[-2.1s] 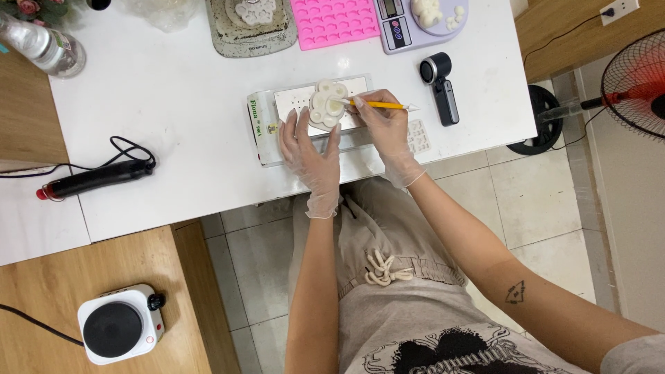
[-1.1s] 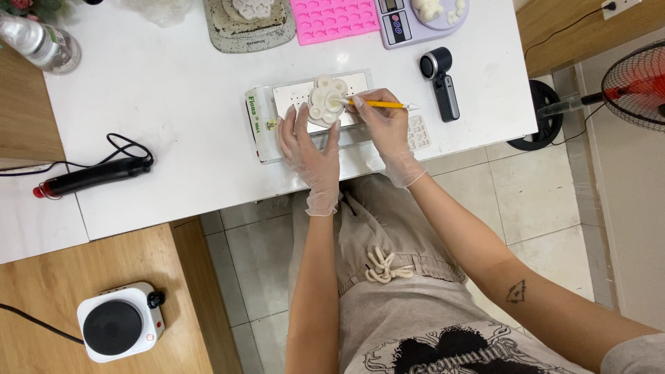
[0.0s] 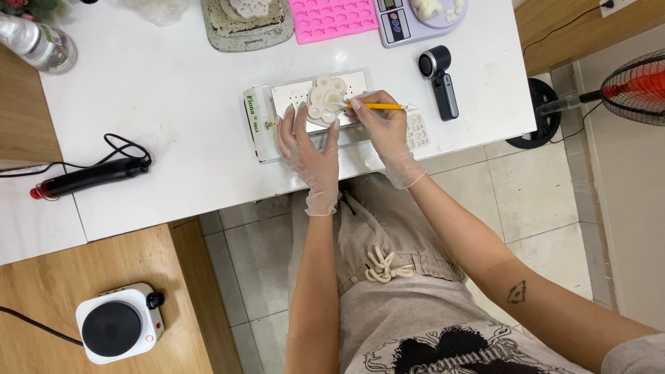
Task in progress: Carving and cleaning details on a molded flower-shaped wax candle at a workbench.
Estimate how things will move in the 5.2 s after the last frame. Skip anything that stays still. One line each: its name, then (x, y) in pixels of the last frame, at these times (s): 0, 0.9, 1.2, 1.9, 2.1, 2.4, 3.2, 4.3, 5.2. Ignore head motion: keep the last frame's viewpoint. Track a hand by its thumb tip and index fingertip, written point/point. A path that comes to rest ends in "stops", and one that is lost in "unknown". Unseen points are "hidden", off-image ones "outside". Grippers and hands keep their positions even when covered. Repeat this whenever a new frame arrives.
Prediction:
yellow carving tool with white tips: (375, 106) (406, 85) (406, 16) outside outside outside outside (421, 100) (395, 79)
left hand: (341, 121)/(307, 106) (351, 134)/(305, 107) (301, 110)/(268, 95) outside outside outside outside (351, 121)/(299, 93) (350, 120)/(307, 97)
right hand: (350, 102)/(353, 103) (397, 71)/(391, 79) outside/(395, 9) outside outside outside outside (409, 89)/(405, 94) (375, 78)/(373, 80)

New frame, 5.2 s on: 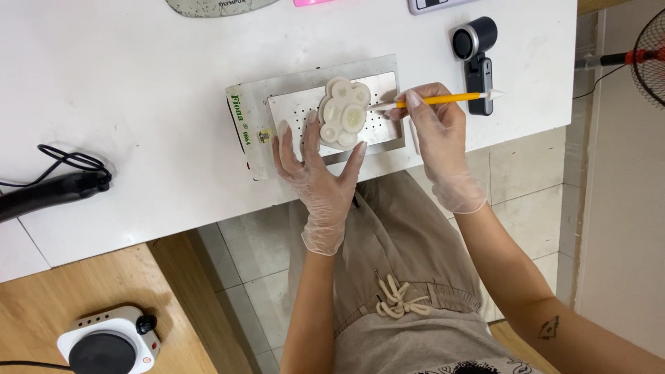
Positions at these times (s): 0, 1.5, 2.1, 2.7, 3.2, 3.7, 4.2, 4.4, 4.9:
yellow carving tool with white tips: (436, 100) (416, 85) (435, 120) (429, 122) (427, 107) (419, 123) stops
left hand: (369, 143)/(316, 119) (376, 167)/(330, 158) (359, 166)/(333, 71) (364, 156)/(329, 72) (379, 130)/(311, 101) (356, 142)/(311, 102) (356, 138)/(313, 101) stops
right hand: (409, 95)/(404, 96) (397, 72)/(384, 77) (414, 110)/(415, 115) (406, 112)/(409, 116) (402, 100)/(404, 104) (391, 116)/(402, 117) (390, 115)/(398, 120) stops

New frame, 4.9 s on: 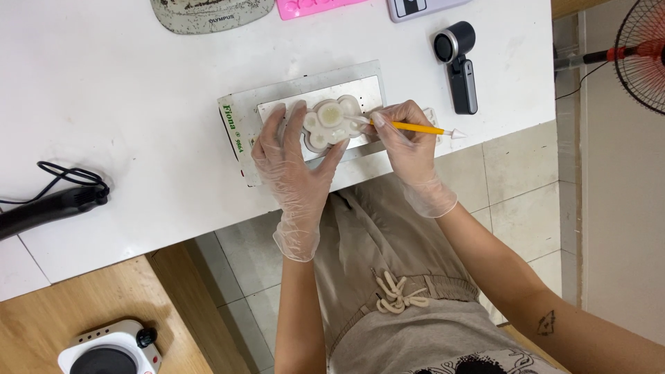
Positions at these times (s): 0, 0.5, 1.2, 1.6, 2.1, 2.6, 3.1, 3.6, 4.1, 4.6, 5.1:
yellow carving tool with white tips: (404, 126) (409, 117) (400, 111) (436, 71) outside outside outside outside outside (400, 72) (417, 83)
left hand: (346, 137)/(302, 104) (346, 139)/(302, 104) (349, 139)/(305, 106) (312, 127)/(267, 98) outside outside outside outside outside/(266, 3) (343, 154)/(286, 92) (341, 145)/(302, 118)
right hand: (376, 118)/(386, 123) (384, 108)/(392, 115) (378, 104)/(384, 112) (402, 55)/(410, 58) outside outside outside outside outside (358, 89)/(359, 88) (384, 83)/(387, 86)

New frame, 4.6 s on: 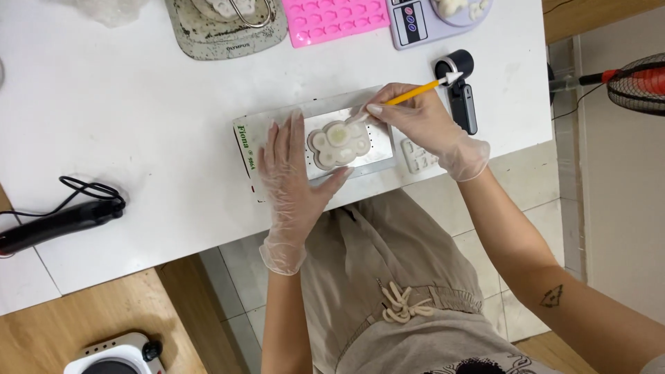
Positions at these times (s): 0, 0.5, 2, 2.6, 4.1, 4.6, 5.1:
yellow carving tool with white tips: (405, 97) (422, 106) (402, 106) (416, 90) (403, 131) (409, 135) (422, 136)
white flower-shaped mold with wax: (340, 143) (341, 143) (339, 138) (330, 139) (320, 137) stops
left hand: (351, 170)/(300, 113) (350, 162)/(313, 137) (365, 159)/(325, 159) (353, 162)/(290, 125) (340, 155)/(287, 134) (345, 146)/(291, 135) (341, 153)/(290, 136)
right hand: (366, 111)/(367, 110) (390, 106)/(393, 109) (380, 98)/(378, 106) (390, 87)/(386, 93) (374, 130)/(379, 129) (381, 129)/(382, 133) (412, 114)/(384, 109)

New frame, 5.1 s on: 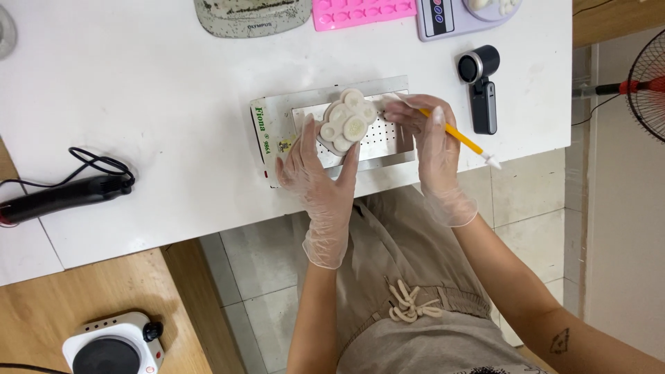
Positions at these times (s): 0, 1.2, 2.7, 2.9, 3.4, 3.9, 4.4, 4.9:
yellow carving tool with white tips: (449, 129) (459, 110) (559, 151) (528, 178) (526, 73) outside outside outside
white flower-shaped mold with wax: (348, 121) (366, 133) stops
left hand: (360, 143)/(310, 121) (353, 157)/(278, 93) (579, 204)/(538, 139) (545, 223)/(510, 160) outside outside outside outside
right hand: (442, 105)/(411, 99) (464, 94)/(417, 72) (616, 118)/(540, 111) (573, 149)/(517, 142) (575, 30)/(520, 51) outside outside outside

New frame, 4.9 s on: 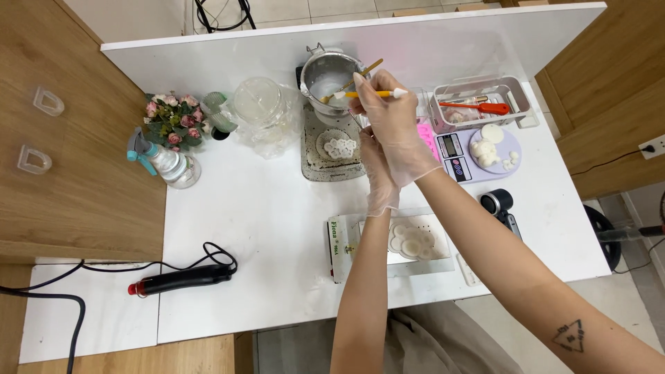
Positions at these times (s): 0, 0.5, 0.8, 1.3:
yellow carving tool with white tips: (369, 95) (357, 125) (362, 127) (356, 116)
right hand: (352, 76)/(360, 97) (344, 118)/(356, 127) (346, 121)/(359, 131) (346, 120)/(346, 115)

